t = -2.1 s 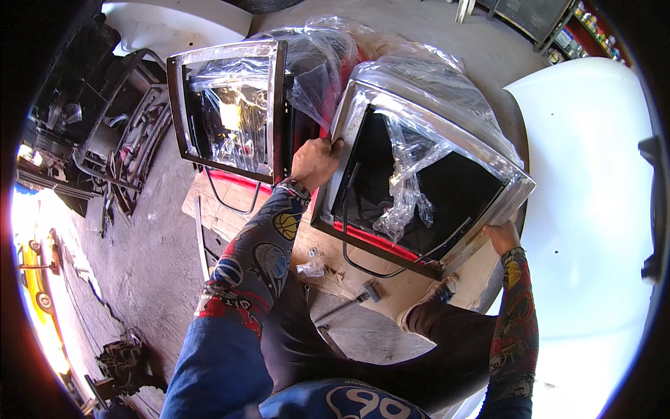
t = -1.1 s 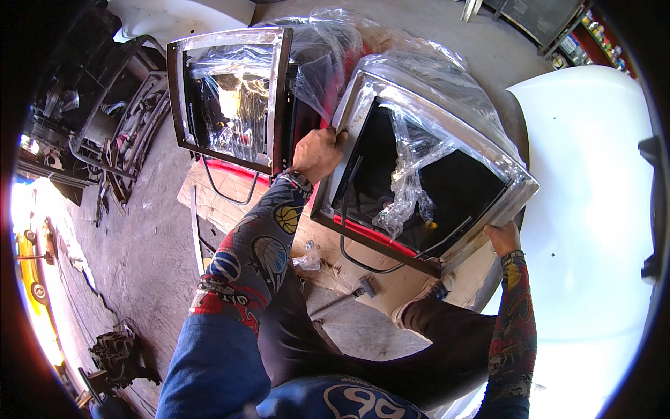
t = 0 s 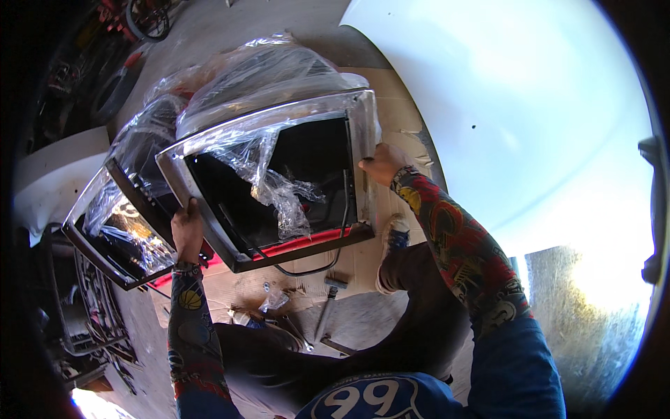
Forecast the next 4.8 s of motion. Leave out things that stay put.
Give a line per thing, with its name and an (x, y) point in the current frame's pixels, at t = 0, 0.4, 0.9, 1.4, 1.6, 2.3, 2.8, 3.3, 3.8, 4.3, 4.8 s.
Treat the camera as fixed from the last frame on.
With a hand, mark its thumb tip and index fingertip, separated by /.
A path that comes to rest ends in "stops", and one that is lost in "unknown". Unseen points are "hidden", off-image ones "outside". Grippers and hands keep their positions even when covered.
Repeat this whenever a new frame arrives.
left hand: (194, 199)/(193, 213) (192, 198)/(192, 212) (194, 199)/(194, 213) (198, 199)/(198, 209) (199, 203)/(199, 208) (197, 204)/(198, 212) (196, 204)/(196, 212) (198, 208)/(196, 218) (203, 214)/(200, 224) (197, 207)/(194, 217) (197, 208)/(195, 213)

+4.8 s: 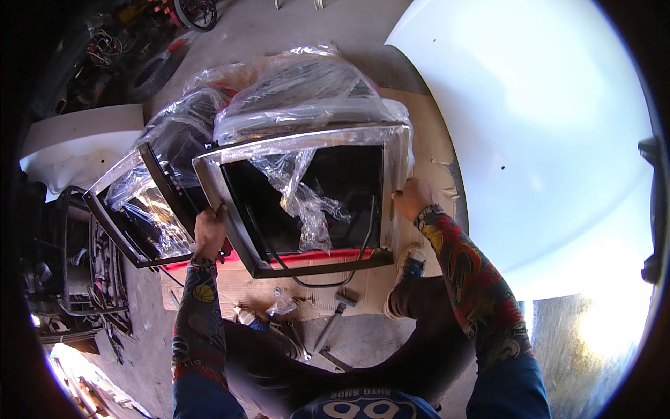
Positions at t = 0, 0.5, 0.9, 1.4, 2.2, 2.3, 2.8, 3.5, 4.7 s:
left hand: (224, 206)/(221, 210) (228, 205)/(226, 216) (228, 204)/(226, 214) (228, 204)/(226, 214) (225, 196)/(222, 206) (225, 196)/(222, 206) (224, 196)/(221, 206) (220, 200)/(217, 207) (209, 190)/(202, 213)
right hand: (395, 193)/(407, 192) (396, 196)/(412, 193) (400, 192)/(414, 190) (401, 190)/(415, 188) (399, 189)/(408, 185) (399, 189)/(407, 184) (402, 189)/(412, 184) (398, 193)/(407, 193) (387, 199)/(388, 194)

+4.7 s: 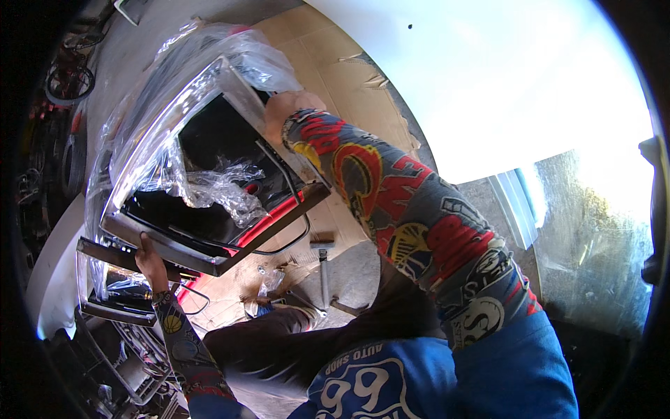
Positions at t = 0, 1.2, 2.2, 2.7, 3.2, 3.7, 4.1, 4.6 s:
left hand: (143, 232)/(153, 252) (150, 232)/(159, 237) (150, 226)/(162, 236) (148, 224)/(162, 235) (146, 224)/(159, 235) (147, 224)/(161, 233) (144, 225)/(157, 238) (148, 227)/(159, 242)
right hand: (278, 134)/(281, 127) (279, 126)/(297, 113) (297, 112)/(299, 103) (299, 111)/(298, 102) (298, 112)/(299, 105) (305, 113)/(308, 95) (293, 117)/(308, 104) (292, 118)/(307, 109)

